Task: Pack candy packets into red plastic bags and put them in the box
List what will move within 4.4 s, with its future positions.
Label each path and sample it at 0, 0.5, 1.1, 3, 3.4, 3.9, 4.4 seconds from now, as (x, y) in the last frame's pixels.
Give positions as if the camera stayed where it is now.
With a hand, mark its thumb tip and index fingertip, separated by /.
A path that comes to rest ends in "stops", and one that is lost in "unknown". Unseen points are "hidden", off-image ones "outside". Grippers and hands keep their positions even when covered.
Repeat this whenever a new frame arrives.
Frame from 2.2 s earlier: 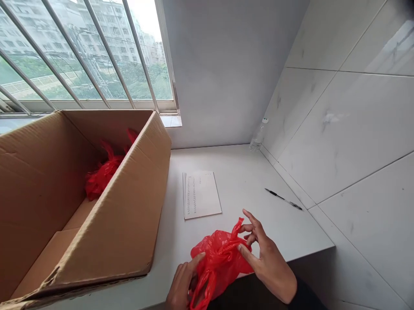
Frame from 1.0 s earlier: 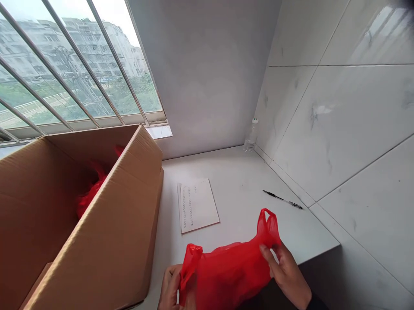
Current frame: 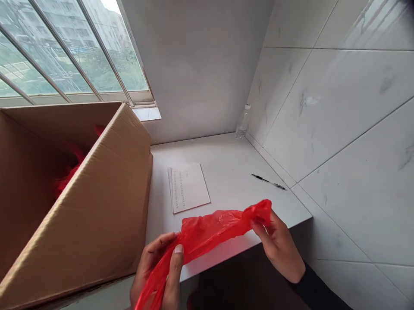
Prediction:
red plastic bag: (212, 232) (204, 238) (208, 241) (203, 250) (201, 253) (201, 254) (201, 257)
bunch of red candy packets: hidden hidden hidden hidden (199, 239) (201, 242) (199, 251)
right hand: (254, 220)/(248, 212) (225, 250)/(219, 260) (231, 234)/(223, 215) (221, 238)/(212, 234) (214, 251)/(205, 244) (208, 254)/(199, 245) (211, 258)/(200, 252)

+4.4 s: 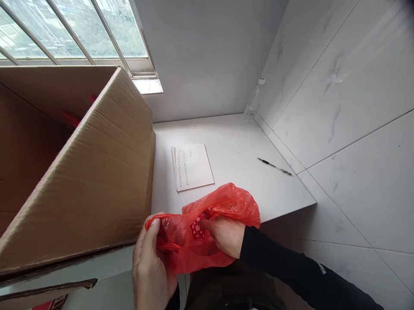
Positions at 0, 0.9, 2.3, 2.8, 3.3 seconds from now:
red plastic bag: (202, 231) (204, 234) (212, 239) (216, 239) (217, 238)
bunch of red candy packets: (200, 226) (206, 232) hidden (214, 232) (213, 232)
left hand: (161, 217)/(165, 220) (166, 216)/(170, 223) (180, 222)/(185, 236) (180, 228)/(182, 234) (184, 227)/(183, 232)
right hand: (211, 232)/(201, 227) (224, 229)/(216, 229) unknown

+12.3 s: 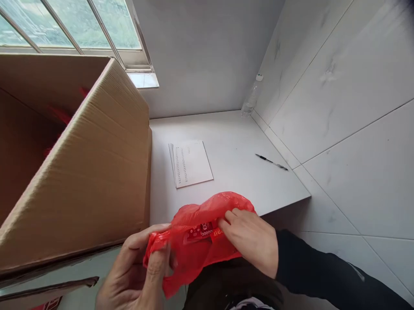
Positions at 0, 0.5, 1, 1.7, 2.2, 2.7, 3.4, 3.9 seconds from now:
left hand: (170, 238)/(159, 230) (177, 227)/(175, 246) (172, 229)/(171, 251) (172, 226)/(170, 250) (170, 227)/(170, 249) (170, 226)/(170, 244) (172, 227)/(171, 252) (174, 226)/(173, 252)
right hand: (235, 234)/(225, 235) (217, 229)/(211, 227) (214, 218)/(211, 214) (211, 229)/(203, 225) (215, 224)/(206, 214) (218, 237)/(208, 230) (225, 232)/(216, 228) (226, 235)/(222, 237)

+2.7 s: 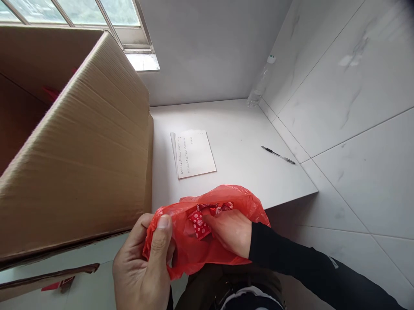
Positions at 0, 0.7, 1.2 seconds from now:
left hand: (168, 219)/(168, 237) (170, 220)/(169, 246) (172, 219)/(171, 246)
right hand: (218, 229)/(208, 222) (226, 224)/(217, 220) (226, 227)/(223, 229)

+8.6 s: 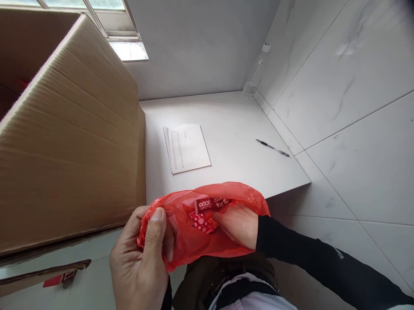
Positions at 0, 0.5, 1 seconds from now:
red plastic bag: (201, 224) (204, 232) (212, 236)

